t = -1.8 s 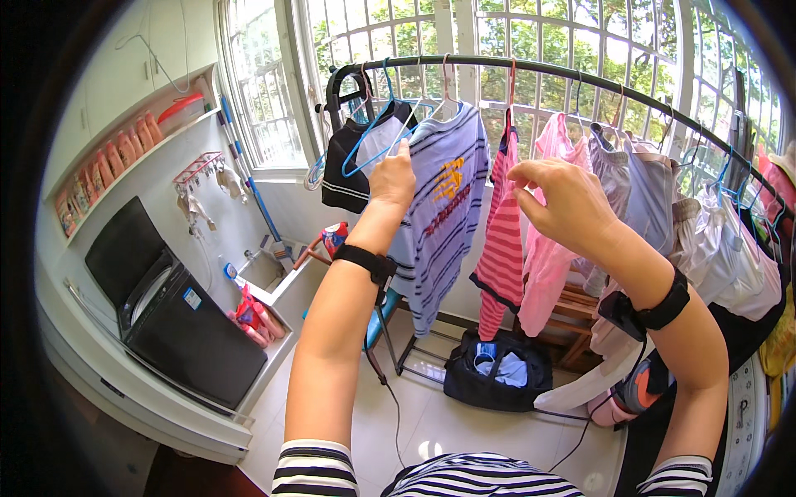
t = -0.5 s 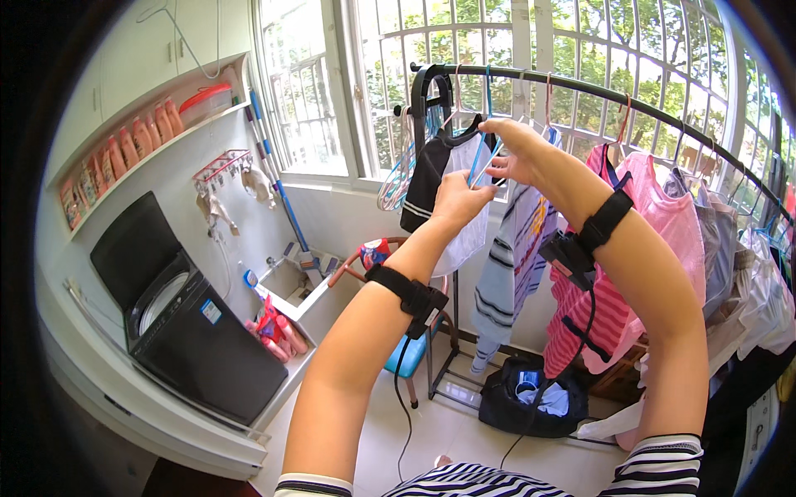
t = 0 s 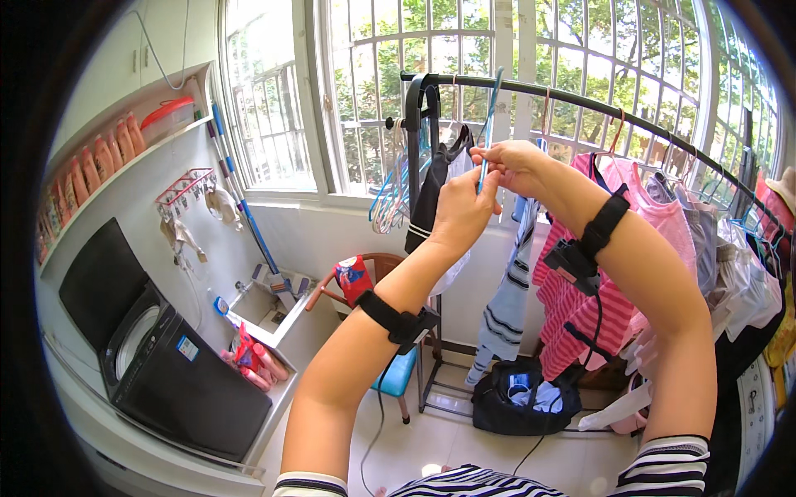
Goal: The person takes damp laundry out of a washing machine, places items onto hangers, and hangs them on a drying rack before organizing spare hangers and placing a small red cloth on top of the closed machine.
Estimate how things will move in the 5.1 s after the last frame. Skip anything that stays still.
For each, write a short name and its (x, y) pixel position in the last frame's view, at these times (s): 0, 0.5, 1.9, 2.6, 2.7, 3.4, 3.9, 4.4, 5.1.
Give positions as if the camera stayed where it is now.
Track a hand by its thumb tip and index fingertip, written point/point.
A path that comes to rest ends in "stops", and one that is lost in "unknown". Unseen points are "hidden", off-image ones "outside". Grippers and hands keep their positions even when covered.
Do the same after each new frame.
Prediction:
pair of blue and white hangers: (488, 143) (477, 224) (334, 423) (381, 428) (381, 425) (395, 431) (409, 419) (416, 423) (378, 417)
blue striped long-sleeve shirt: (512, 280) (512, 280) (510, 245) (512, 252) stops
pink and red striped shirt: (578, 286) (578, 286) (578, 286) (583, 265) (597, 260) stops
light pink shirt: (659, 230) (659, 230) (659, 230) (659, 230) (634, 275) (645, 257) (650, 250) stops
grey garment: (696, 236) (696, 236) (696, 236) (696, 236) (696, 236) (696, 236) (679, 237) (683, 248) (688, 249)
left hand: (499, 172)/(499, 183) (428, 226)/(422, 182) (318, 357)/(354, 355) (383, 352)/(405, 350) (383, 350)/(405, 348) (403, 356)/(422, 355) (421, 356)/(432, 357) (431, 352)/(441, 355) (373, 370)/(389, 356)
right hand: (481, 150)/(475, 148) (460, 276)/(466, 245) (531, 184)/(538, 181) (608, 199)/(616, 196) (638, 194)/(648, 193) (650, 206)/(651, 207) (689, 225)/(694, 222) (690, 215)/(695, 213) (380, 421)/(376, 403)

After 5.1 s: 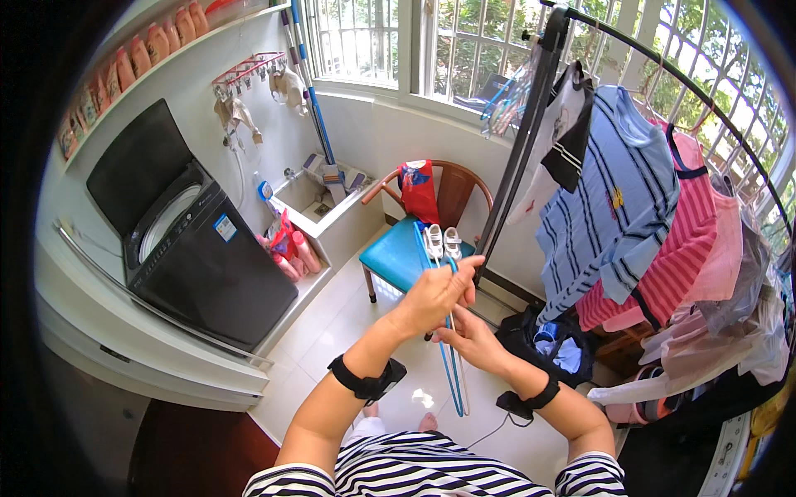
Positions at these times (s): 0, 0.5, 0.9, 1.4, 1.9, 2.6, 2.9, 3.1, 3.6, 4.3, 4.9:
pair of blue and white hangers: (444, 326) (363, 282) (325, 275) (355, 200) (422, 130) (525, 91) (536, 102) (530, 91) (433, 119) (406, 109) (405, 108)
bunch of blue hangers: (507, 99) (507, 99) (507, 99) (507, 99) (507, 99) (507, 99) (507, 99) (507, 99) (507, 99) (557, 119) (544, 89)
left hand: (466, 270)/(477, 261) (395, 277)/(409, 268) (337, 217)/(353, 235) (382, 165)/(389, 183) (443, 112)/(456, 123) (457, 106)/(466, 93) (461, 113)/(472, 102) (463, 109)/(474, 99) (462, 89)/(470, 88) (438, 80)/(443, 94) (436, 77)/(446, 86)
right hand: (440, 330)/(437, 311) (380, 297)/(382, 294) (335, 290)/(337, 280) (369, 244)/(369, 243) (433, 169)/(431, 172) (540, 78)/(540, 80) (550, 87)/(551, 90) (537, 77)/(544, 79) (446, 126)/(456, 121) (558, 108)/(573, 119) (546, 80)/(561, 86)

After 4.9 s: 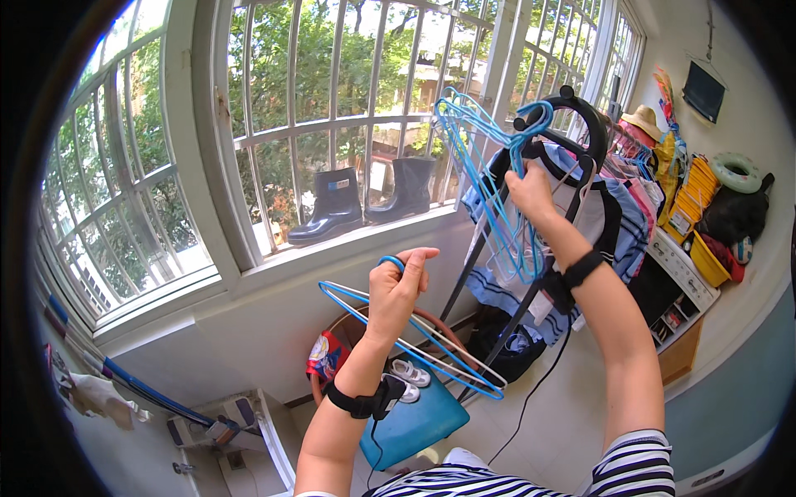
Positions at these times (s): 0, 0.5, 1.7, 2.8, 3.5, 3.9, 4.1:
pair of blue and white hangers: (410, 333) (421, 338) (492, 394) (488, 364) hidden hidden hidden
bunch of blue hangers: (495, 180) (435, 273) (498, 386) (508, 343) (509, 366) (528, 357) (526, 357)
left hand: (423, 252)/(437, 255) (483, 281)/(475, 253) (560, 383)/(541, 375) (508, 338)/(498, 309) (531, 340)/(535, 283) (517, 328)/(550, 264) (521, 311)/(562, 259)
right hand: (511, 173)/(516, 169) (464, 306)/(472, 285) (504, 392)/(507, 372) (531, 379)/(519, 348) (562, 342)/(558, 289) (567, 298)/(532, 293) (555, 297)/(524, 298)

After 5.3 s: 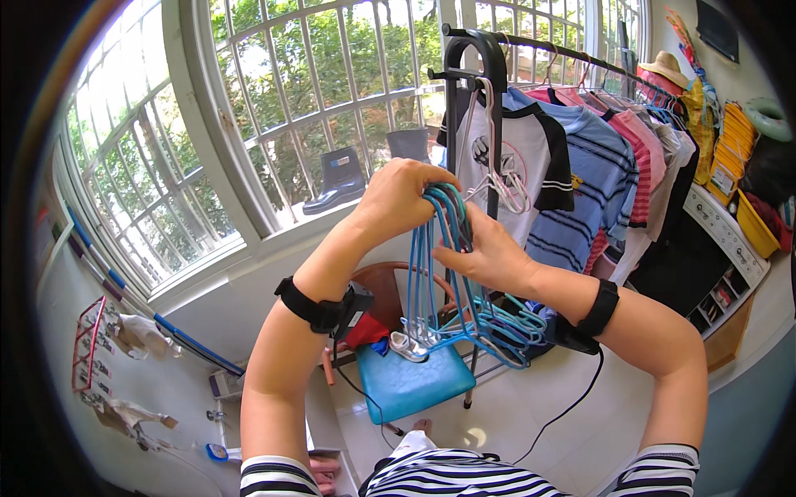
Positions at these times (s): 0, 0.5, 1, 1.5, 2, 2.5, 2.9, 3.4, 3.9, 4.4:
bunch of blue hangers: (454, 283) (466, 205) (479, 174) (481, 173) (479, 167) (477, 173) (474, 171) (480, 178) (481, 161) (485, 144)
left hand: (427, 200)/(448, 187) (458, 105)/(471, 96) (479, 74)/(489, 57) (489, 73)/(499, 64) (485, 79)/(500, 69) (484, 82)/(488, 77) (483, 83)/(489, 73) (481, 92)/(487, 84) (472, 86)/(486, 90) (478, 92)/(495, 102)
right hand: (437, 253)/(454, 225) (456, 144)/(466, 141) (474, 103)/(485, 109) (488, 98)/(514, 126) (481, 109)/(518, 145) (482, 114)/(509, 138) (483, 127)/(513, 134) (487, 118)/(505, 126) (488, 95)/(504, 105) (493, 77)/(506, 87)

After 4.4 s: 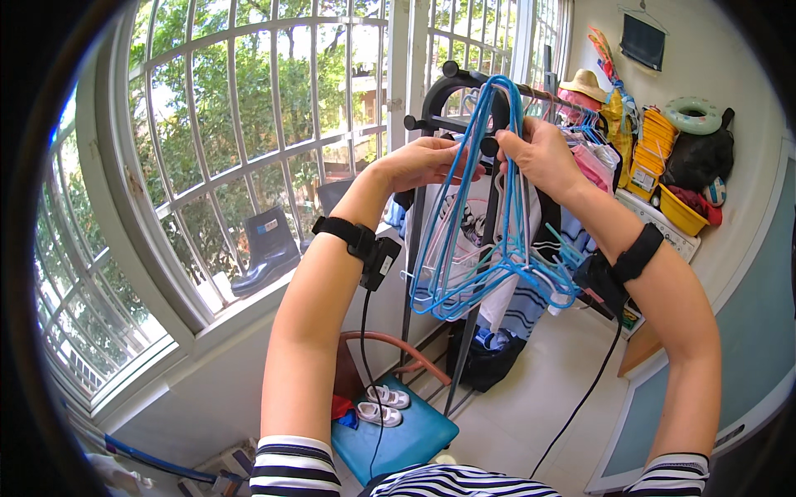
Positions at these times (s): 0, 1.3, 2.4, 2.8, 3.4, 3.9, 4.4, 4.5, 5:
bunch of blue hangers: (483, 214) (527, 305) (477, 239) (479, 244) (468, 248) (465, 251) (477, 265) stops
bunch of small pale pink hangers: hidden (467, 211) (334, 242) (380, 240) (425, 234) (385, 276) (398, 313) (400, 313) (387, 259)
single blue hanger: hidden hidden hidden hidden hidden (483, 263) (420, 300) (418, 299) (399, 258)
left hand: (467, 149)/(478, 158) (479, 127)/(488, 127) (296, 160)/(308, 149) (369, 159)/(378, 154) (449, 149)/(444, 156) (398, 185)/(405, 213) (388, 177)/(412, 192) (403, 175)/(423, 199) (408, 127)/(409, 145)
right hand: (499, 136)/(502, 145) (555, 258)/(556, 254) (488, 158)/(493, 171) (483, 179)/(497, 192) (490, 186)/(519, 190) (476, 192)/(495, 200) (416, 244)/(434, 249) (403, 247)/(426, 254) (399, 192)/(398, 196)

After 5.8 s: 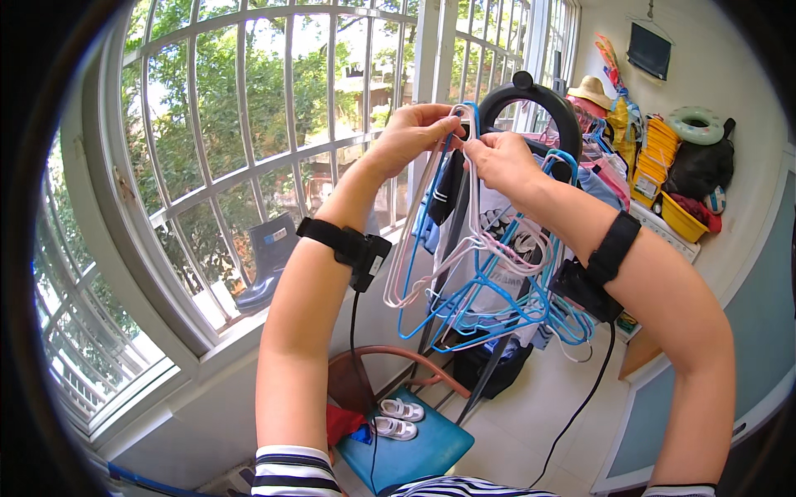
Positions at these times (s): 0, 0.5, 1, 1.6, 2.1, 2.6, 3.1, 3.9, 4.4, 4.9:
bunch of small pale pink hangers: (454, 224) (466, 211) (451, 223) (457, 249) (457, 249) (457, 249) (457, 249) (457, 249) hidden hidden
single blue hanger: (458, 255) (454, 255) (457, 252) (448, 276) (448, 276) (448, 276) (448, 276) hidden hidden hidden
small red cloth with blue print: (345, 422) (345, 422) (345, 422) (345, 422) (345, 422) (345, 422) (345, 422) (306, 445) outside hidden
left hand: (459, 119)/(464, 116) (466, 113)/(471, 120) (439, 151)/(444, 148) (363, 324)/(358, 305) (349, 443)/(331, 430) outside outside outside outside unknown
right hand: (463, 144)/(464, 162) (471, 144)/(470, 166) (464, 168)/(461, 172) (633, 278)/(617, 246) (602, 382)/(595, 379) (483, 442)/(474, 442) (371, 451)/(365, 448) (300, 430)/(309, 433) outside unknown

